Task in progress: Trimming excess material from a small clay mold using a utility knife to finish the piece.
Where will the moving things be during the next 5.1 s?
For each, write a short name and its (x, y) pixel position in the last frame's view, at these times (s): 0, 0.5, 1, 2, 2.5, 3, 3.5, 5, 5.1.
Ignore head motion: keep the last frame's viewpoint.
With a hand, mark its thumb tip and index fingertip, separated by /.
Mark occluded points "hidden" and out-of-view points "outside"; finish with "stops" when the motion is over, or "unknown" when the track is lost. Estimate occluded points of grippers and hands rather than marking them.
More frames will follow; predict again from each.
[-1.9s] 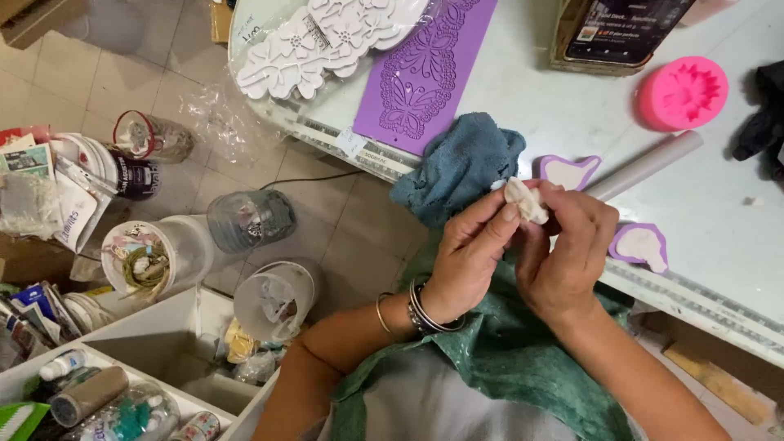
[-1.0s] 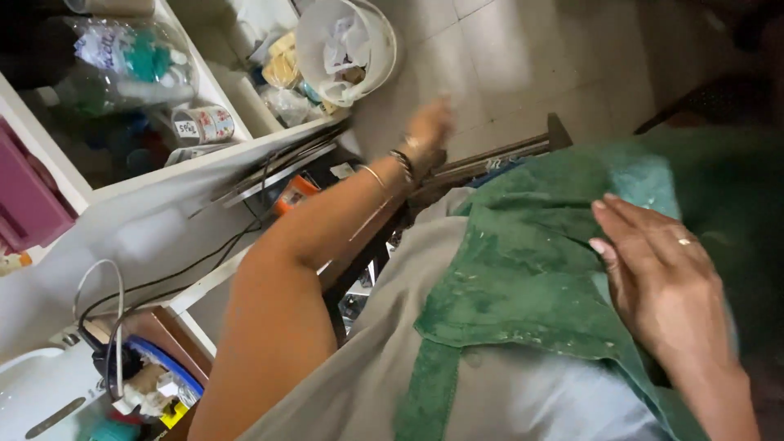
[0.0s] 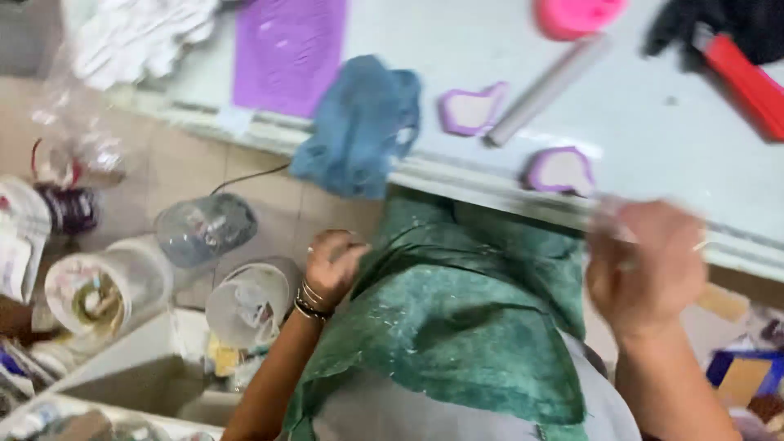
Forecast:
gray plastic rolling tube: (548, 89) (630, 118) (662, 202) (652, 200) (648, 225) (703, 258) (692, 218) (682, 225) (687, 237)
small purple mold with white clay: (561, 172) (561, 172) (561, 172) (561, 172) (561, 172) (635, 211) (638, 204) stops
left hand: (356, 255)/(367, 247) (589, 172)/(603, 147) (628, 207)/(640, 195) (614, 243)/(624, 183) (584, 251)/(611, 217) (615, 233)/(658, 166) (624, 238)/(649, 215) (621, 228)/(653, 208) (627, 257)/(650, 215)
right hand: (599, 216)/(629, 230) outside (716, 203)/(712, 174) (671, 210)/(668, 173) (695, 245)/(677, 231) (723, 266)/(720, 242) (696, 232)/(684, 204) (695, 242)/(672, 227) (695, 256)/(686, 246)

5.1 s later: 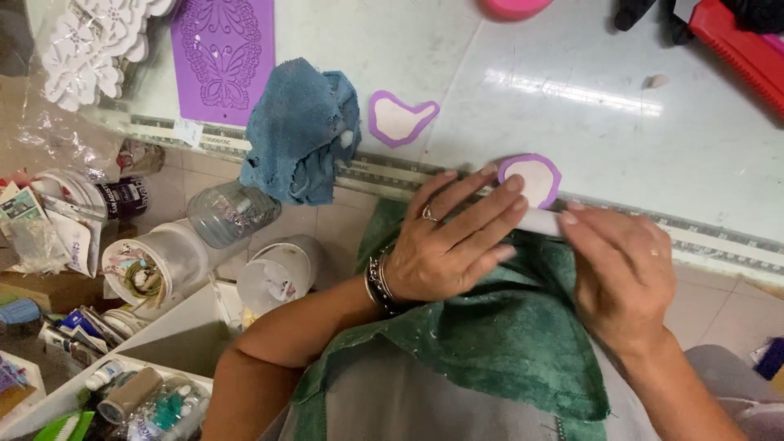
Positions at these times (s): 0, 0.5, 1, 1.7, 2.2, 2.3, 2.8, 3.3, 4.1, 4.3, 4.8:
gray plastic rolling tube: (541, 222) (653, 219) (588, 194) (590, 156) (626, 166) stops
small purple mold with white clay: (530, 180) (545, 201) (540, 179) (543, 193) (540, 183) (541, 183) (546, 190) (527, 161) (542, 158) stops
red utility knife: (741, 51) (741, 51) (741, 51) (741, 51) (741, 51) (741, 51) (730, 39) (675, 119) (605, 223) (607, 219) (607, 207)
left hand: (517, 239)/(519, 197) (514, 207)/(561, 153) (506, 183)/(533, 135) (521, 176)/(523, 178) (479, 176)/(503, 160) (490, 187)/(503, 170) (553, 209)/(555, 189) (508, 185)/(517, 161) (514, 182)/(538, 160) stops
right hand: (588, 227)/(574, 220) (660, 234)/(677, 217) (617, 194)/(610, 175) (562, 179)/(582, 140) (522, 214)/(525, 184) (523, 204)/(524, 184) (736, 92)/(767, 30) unknown

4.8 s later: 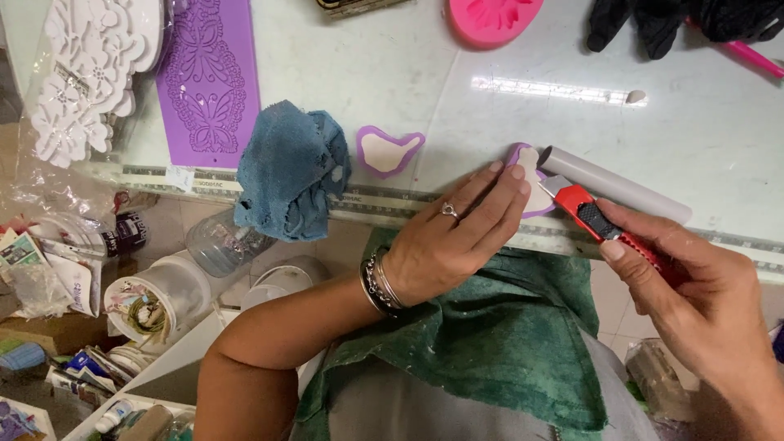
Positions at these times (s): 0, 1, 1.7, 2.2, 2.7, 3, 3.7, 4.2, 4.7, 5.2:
red utility knife: (600, 224) (601, 228) (584, 218) (579, 227) (569, 216) (572, 218) (575, 214) (570, 209) (576, 207) (600, 224)
left hand: (502, 208)/(528, 188) (500, 209)/(527, 189) (517, 206)/(519, 198) (509, 205)/(518, 196) (510, 207)/(519, 195) (509, 213)/(519, 193) (510, 198)/(508, 202) (501, 201)/(517, 194) (499, 204)/(520, 186) (515, 212)/(526, 170)
right hand: (607, 254)/(602, 205) (612, 258)/(605, 210) (590, 242)/(585, 200) (587, 253)/(583, 208) (576, 240)/(576, 201) (579, 247)/(581, 201) (582, 241)/(585, 199) (576, 236)/(579, 197) (587, 232)/(577, 190) (609, 251)/(609, 202)

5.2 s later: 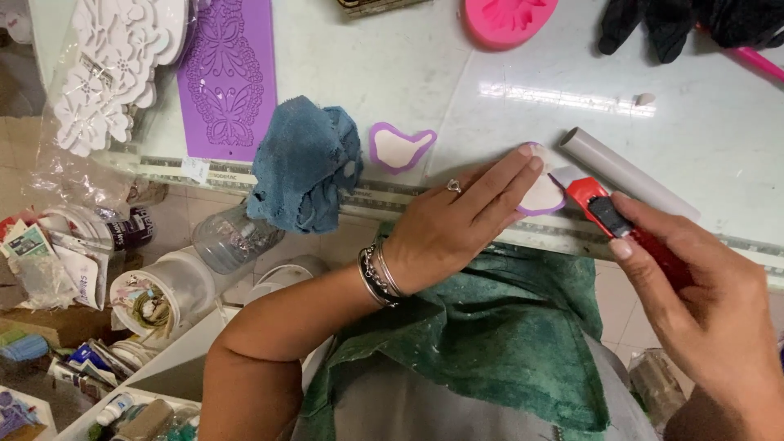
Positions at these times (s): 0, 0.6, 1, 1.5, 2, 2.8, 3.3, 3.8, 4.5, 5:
small purple mold with white clay: (540, 189) (534, 194) (533, 198) (525, 198) (546, 187) (539, 185) (535, 203) (540, 202) (528, 188) (519, 189)
red utility knife: (611, 219) (569, 156) (561, 174) (543, 186) (653, 206) (685, 96) (680, 171) (722, 121) (725, 130) (714, 120)
left hand: (525, 208)/(539, 166) (521, 207)/(519, 173) (509, 204)/(528, 170) (517, 215)/(529, 170) (513, 202)/(540, 171) (532, 207)/(538, 154) (541, 246)/(542, 174) (541, 236)/(550, 179) (511, 204)/(534, 193) (513, 222)/(514, 198)
right hand: (619, 247)/(620, 200) (570, 186)/(578, 182) (580, 194)/(565, 157) (580, 183)/(551, 166) (640, 194)/(629, 190) (660, 105)/(675, 97) (622, 189)/(673, 187) (697, 143)/(753, 112) (565, 202)/(590, 180) (712, 146)/(743, 113)

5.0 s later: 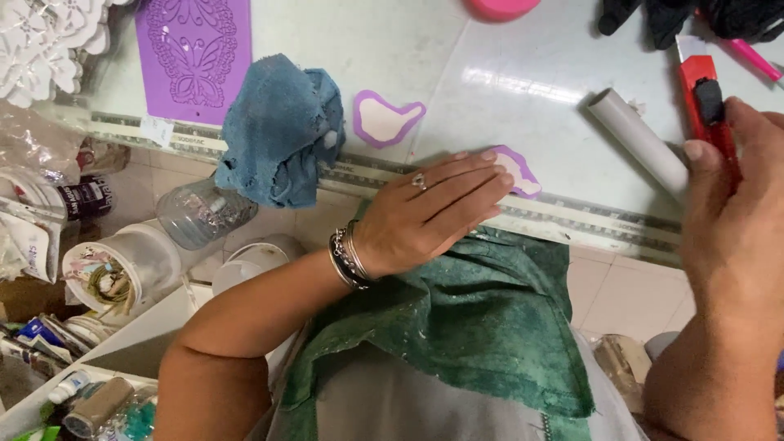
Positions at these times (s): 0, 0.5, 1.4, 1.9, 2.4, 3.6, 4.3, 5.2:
small purple mold with white clay: (513, 172) (515, 170) (489, 160) stops
red utility knife: (709, 113) (716, 168) (563, 170) (559, 158) (557, 163) (550, 173) (549, 176) (553, 181)
left hand: (503, 207)/(508, 180) (494, 192)/(511, 182) (464, 175)/(477, 161) (469, 178)/(477, 161) (476, 173)/(477, 162) (479, 170)/(478, 160) (492, 202)/(480, 166) (501, 184)/(496, 186)
right hand: (704, 140)/(737, 107) (695, 191)/(733, 135) (552, 182)/(570, 148) (558, 165)/(564, 130) (557, 168)/(561, 138) (562, 179)/(551, 150) (559, 183)/(554, 148) (560, 188)/(551, 153)

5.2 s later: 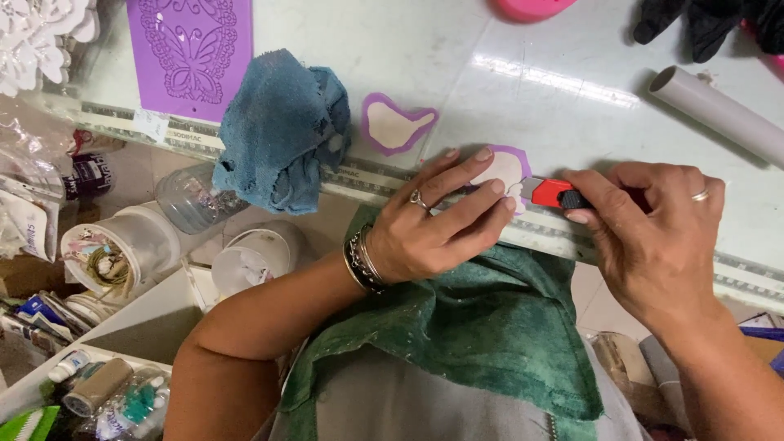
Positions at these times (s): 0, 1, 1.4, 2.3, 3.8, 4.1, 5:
small purple mold with white clay: (505, 173) (506, 174) (503, 173) (514, 176) (505, 190) (497, 193) (504, 208)
red utility knife: (568, 198) (571, 204) (576, 206) (555, 257) (752, 138) (716, 224) (608, 210)
left hand: (513, 202)/(508, 205) (510, 208)/(507, 207) (505, 207)/(501, 209) (501, 213)/(504, 186) (540, 234)/(496, 158) (495, 238)/(499, 191) (525, 244)/(515, 171)
right hand: (575, 206)/(568, 167) (579, 212)/(574, 176) (588, 214)/(583, 176) (524, 212)/(532, 188) (750, 128)/(729, 108) (678, 221)/(700, 199) (587, 215)/(619, 186)

